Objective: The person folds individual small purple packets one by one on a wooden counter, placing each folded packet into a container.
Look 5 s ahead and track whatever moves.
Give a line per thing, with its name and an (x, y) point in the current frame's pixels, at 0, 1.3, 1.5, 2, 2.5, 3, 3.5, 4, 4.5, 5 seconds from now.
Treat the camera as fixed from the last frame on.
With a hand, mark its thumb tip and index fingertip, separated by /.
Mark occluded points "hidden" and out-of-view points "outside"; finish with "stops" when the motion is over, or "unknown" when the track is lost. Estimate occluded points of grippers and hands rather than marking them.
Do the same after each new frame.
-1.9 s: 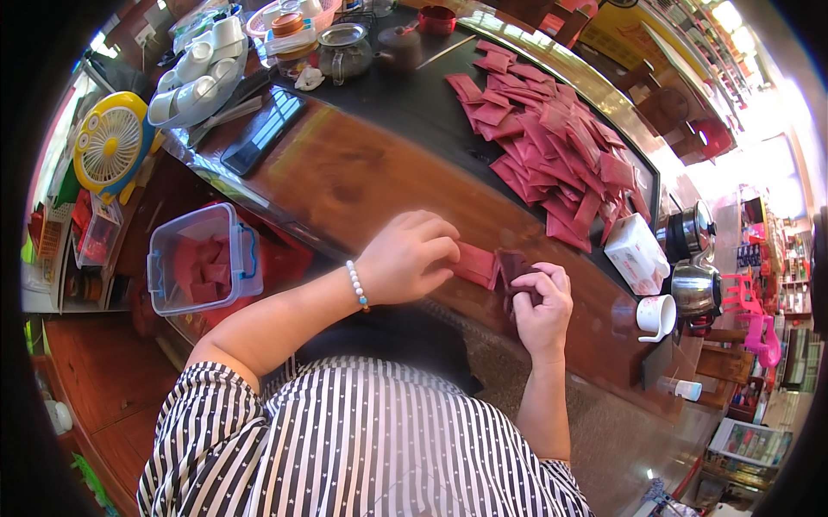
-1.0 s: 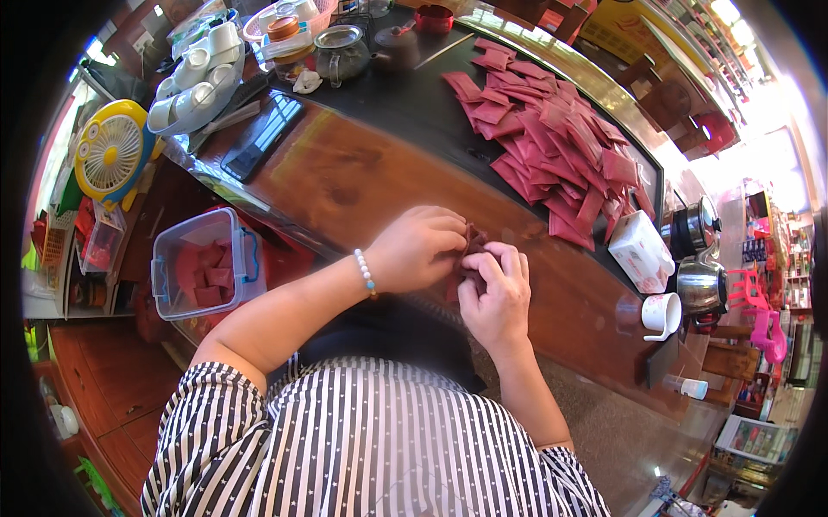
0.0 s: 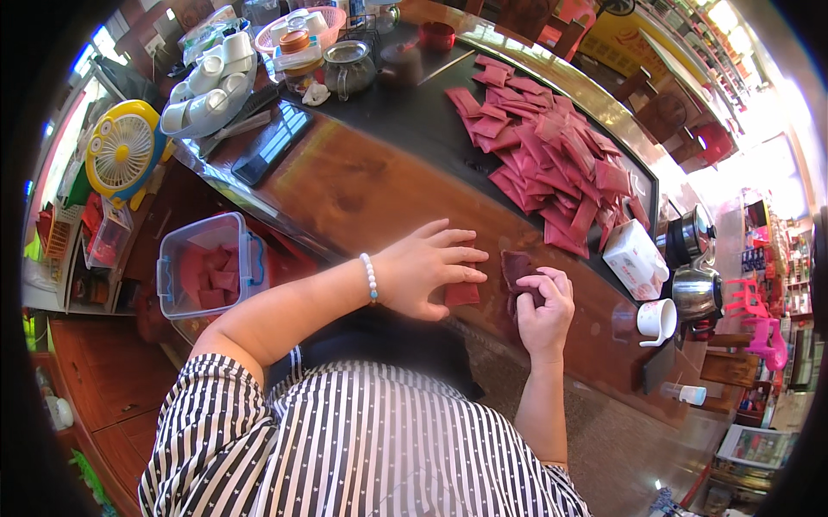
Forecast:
dark maroon cloth: (519, 275) (519, 274) (521, 276) (516, 277) (512, 280) (517, 277) (475, 247) (505, 247) (521, 262) (518, 256)
small purple-red packet: (461, 287) (234, 220) (211, 265) hidden hidden hidden hidden hidden hidden hidden
small purple-red packet: (463, 101) (463, 101) (463, 101) (463, 101) (454, 121) (471, 241) (459, 252) (469, 257) (472, 263) (478, 273)
left hand: (442, 307)/(482, 276) (234, 237)/(228, 219) (211, 250)/(202, 232) (429, 130)/(446, 108) (437, 120)/(451, 115) (459, 231)/(467, 221) (450, 268)/(457, 248) (451, 269)/(460, 249) (453, 287)/(465, 268) (456, 269)/(472, 255)
right hand: (527, 295)/(523, 286) (529, 294)/(526, 282) (530, 295)/(526, 283) (525, 299)/(522, 287) (524, 302)/(520, 290) (526, 297)/(524, 286) (488, 269)/(484, 256) (504, 270)/(500, 256) (525, 280)/(524, 269) (518, 274)/(516, 261)

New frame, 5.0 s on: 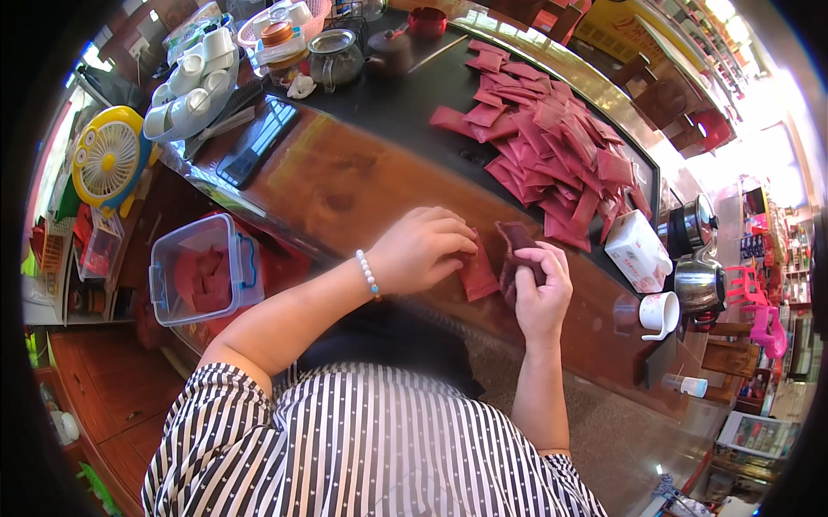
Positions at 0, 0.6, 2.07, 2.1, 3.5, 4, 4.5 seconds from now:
dark maroon cloth: (517, 251) (498, 269) (482, 258) (475, 256) (509, 276) (525, 256) (521, 289)
small purple-red packet: (476, 271) (471, 270) (461, 287) (458, 288) (474, 291) (498, 277) (496, 277)
left hand: (453, 265)/(470, 251) (456, 265)/(471, 250) (437, 295)/(466, 275) (439, 297)/(466, 276) (459, 300)/(479, 282) (481, 285)/(495, 265) (477, 276)/(485, 264)
right hand: (518, 269)/(515, 256) (499, 294)/(495, 284) (493, 281)/(487, 267) (488, 282)/(482, 269) (513, 295)/(511, 283) (527, 274)/(527, 261) (522, 312)/(518, 303)

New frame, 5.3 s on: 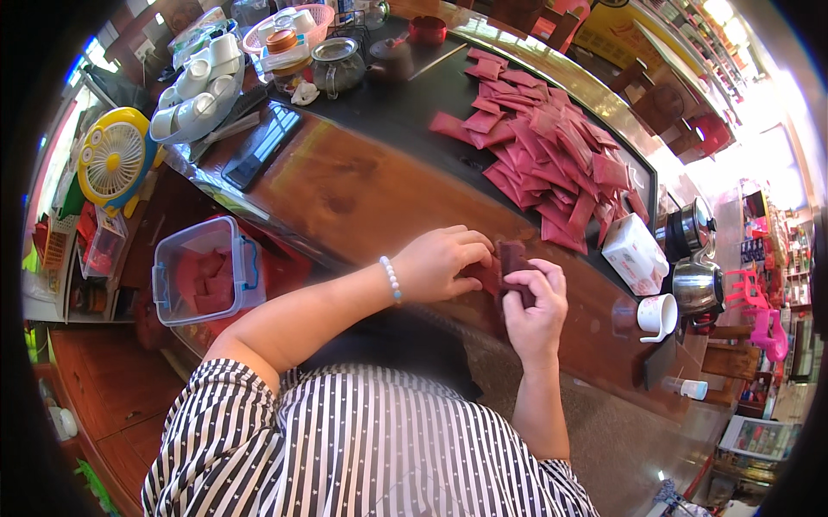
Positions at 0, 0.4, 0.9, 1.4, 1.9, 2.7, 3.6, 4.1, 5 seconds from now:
dark maroon cloth: (514, 266) (522, 267) (525, 268) (521, 268) (518, 269) (518, 269) (518, 270) (519, 270) (479, 259)
small purple-red packet: (484, 271) (488, 269) (337, 216) hidden hidden hidden hidden hidden hidden
small purple-red packet: (452, 127) (452, 127) (452, 127) (452, 127) (455, 130) (437, 137) (431, 141) (449, 145) (456, 263)
left hand: (476, 285)/(483, 265) (475, 282)/(484, 257) (330, 233)/(318, 221) (240, 225)/(228, 201) (444, 141)/(452, 116) (418, 134)/(420, 123) (407, 157)/(415, 150) (433, 151)/(446, 145) (459, 284)/(471, 247)
right hand: (511, 293)/(509, 283) (524, 289)/(522, 278) (526, 289)/(525, 279) (523, 289)/(522, 278) (520, 293)/(519, 281) (520, 290)/(519, 279) (519, 291)/(519, 280) (520, 291)/(519, 281) (475, 286)/(471, 274)

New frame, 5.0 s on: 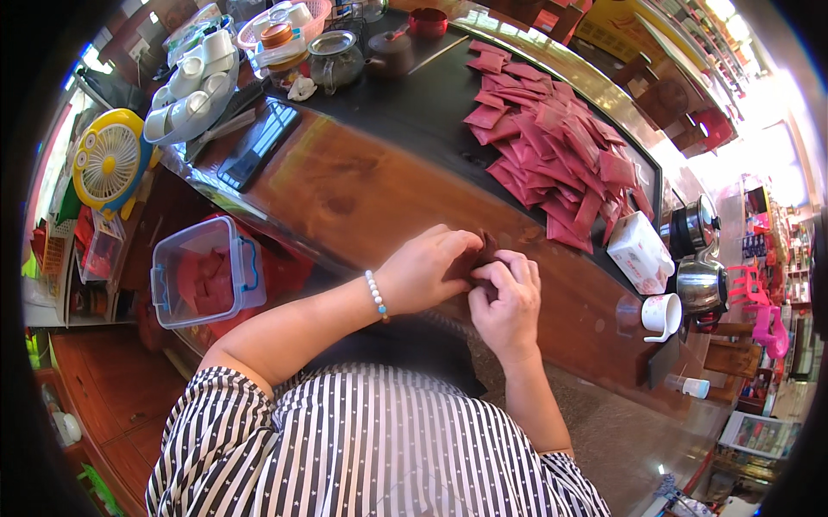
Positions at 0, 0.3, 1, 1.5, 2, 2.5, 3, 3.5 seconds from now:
dark maroon cloth: (485, 258) (525, 270) (528, 266) (537, 258) (518, 269) (523, 268) (527, 266) (472, 256)
small purple-red packet: (462, 264) (484, 276) (488, 273) (486, 269) (481, 268) (483, 267) (481, 275) (452, 264)
left hand: (464, 284)/(477, 246) (466, 286)/(478, 253) (480, 301)/(489, 267) (466, 274)/(486, 241) (470, 276)/(484, 238) (467, 267)/(483, 234) (453, 265)/(479, 254) (446, 278)/(458, 255)
right hand: (480, 285)/(477, 273) (522, 293)/(520, 282) (530, 286)/(529, 275) (535, 277)/(534, 264) (519, 289)/(516, 278) (523, 289)/(521, 279) (529, 288)/(529, 277) (479, 283)/(475, 273)

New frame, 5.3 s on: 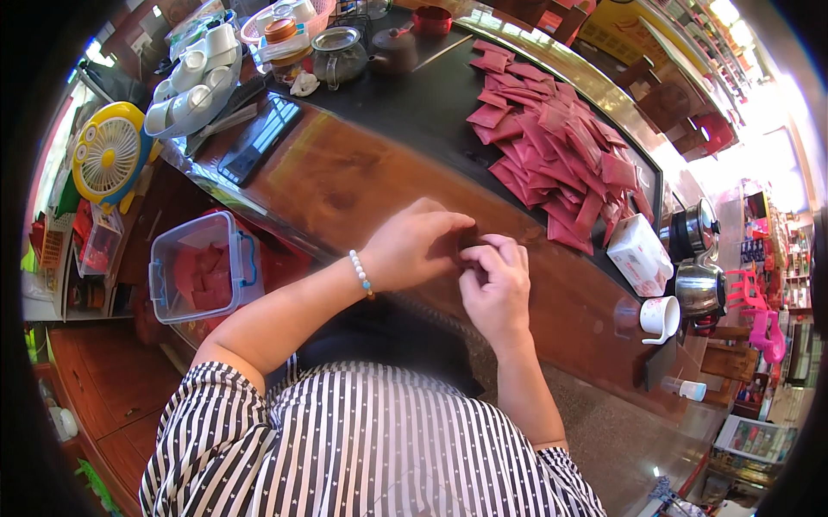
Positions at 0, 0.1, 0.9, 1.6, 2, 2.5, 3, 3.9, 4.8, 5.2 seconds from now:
dark maroon cloth: (471, 249) (467, 249) (497, 267) (507, 265) (508, 263) (504, 266) (500, 268) (508, 250) (507, 243) (516, 247)
small purple-red packet: (450, 246) (447, 244) (461, 262) (230, 219) hidden hidden hidden hidden hidden hidden
small purple-red packet: (488, 116) (488, 116) (488, 116) (488, 116) (488, 116) (485, 114) (456, 150) (462, 256) (466, 284) (472, 272)
left hand: (446, 262)/(468, 223) (447, 262)/(468, 223) (447, 268)/(468, 231) (225, 226)/(224, 206) (279, 199)/(273, 179) (491, 129)/(476, 100) (440, 167)/(444, 135) (438, 276)/(457, 232) (448, 275)/(483, 275) (439, 275)/(470, 254)
right hand: (481, 269)/(477, 256) (470, 269)/(467, 256) (501, 286)/(498, 277) (510, 285)/(510, 274) (510, 284)/(510, 273) (506, 290)/(504, 278) (507, 290)/(505, 278) (511, 266)/(508, 255) (511, 267)/(511, 256) (513, 266)/(515, 255)

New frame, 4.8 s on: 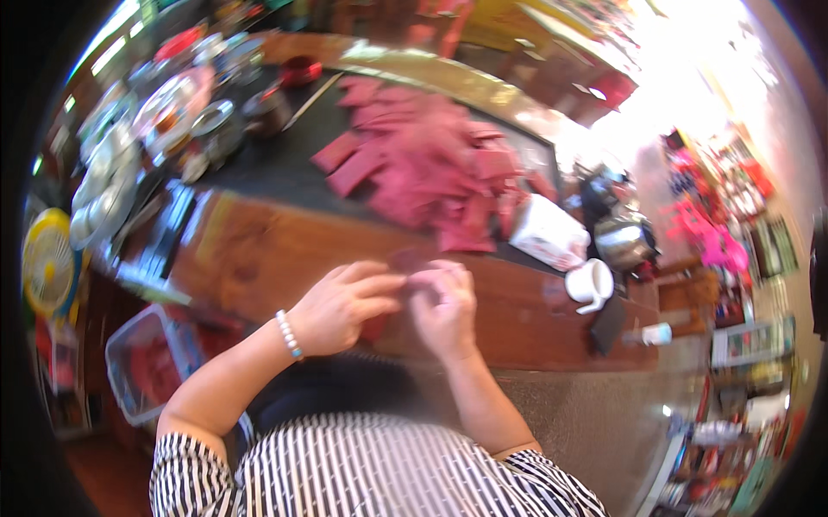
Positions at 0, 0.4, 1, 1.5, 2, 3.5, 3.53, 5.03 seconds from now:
dark maroon cloth: (411, 269) (421, 270) (373, 286) (409, 295) (421, 277) (440, 275) (440, 273) (434, 280)
small purple-red packet: (375, 321) (379, 307) (356, 297) (372, 304) (374, 304) (380, 286) (380, 285) (146, 352)
left hand: (363, 314)/(395, 305) (356, 316)/(378, 290) (360, 314)/(359, 293) (361, 310)/(361, 283) (367, 323)/(373, 290) (356, 297)/(367, 277) (357, 299)/(368, 279) (150, 350)/(136, 327)
right hand: (423, 290)/(419, 280) (423, 289)/(421, 278) (378, 310)/(377, 301) (412, 313)/(410, 305) (424, 293)/(421, 283) (443, 281)/(441, 273) (442, 280)/(439, 272) (435, 293)/(436, 278)

